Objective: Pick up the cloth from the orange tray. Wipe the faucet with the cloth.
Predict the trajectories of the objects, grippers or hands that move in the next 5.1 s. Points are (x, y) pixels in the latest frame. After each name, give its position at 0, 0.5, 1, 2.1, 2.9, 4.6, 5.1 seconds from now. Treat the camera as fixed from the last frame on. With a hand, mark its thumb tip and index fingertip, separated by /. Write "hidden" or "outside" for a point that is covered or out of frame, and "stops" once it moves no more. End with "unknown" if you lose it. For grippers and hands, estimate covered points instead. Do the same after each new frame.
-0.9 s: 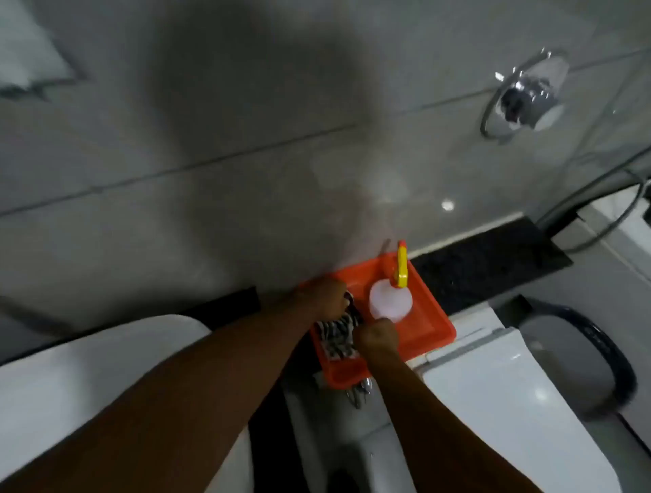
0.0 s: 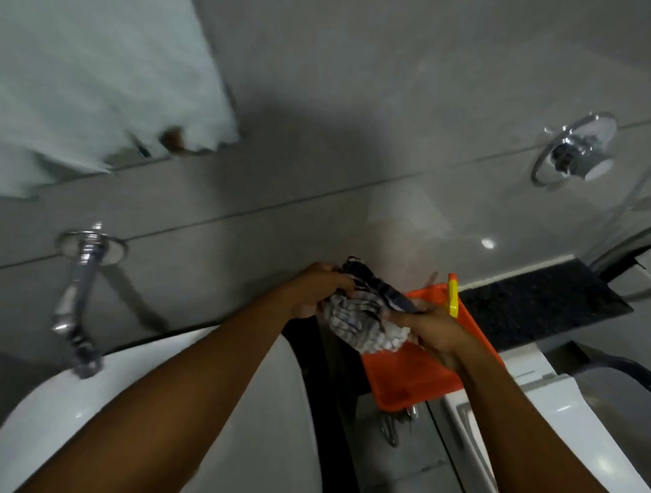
striped cloth: (364, 308) (85, 288) (99, 258) (76, 260) (68, 380) hidden (159, 436)
left hand: (355, 296)/(356, 293) (24, 250)/outside (60, 246)/(78, 263) (88, 297)/(30, 265) (66, 375)/(81, 341) unknown
right hand: (381, 315)/(378, 306) (116, 265)/(118, 257) (108, 223)/(107, 206) (169, 229)/(151, 177) (168, 233)/(141, 181) (166, 241)/(154, 182) (127, 412)/(147, 392)

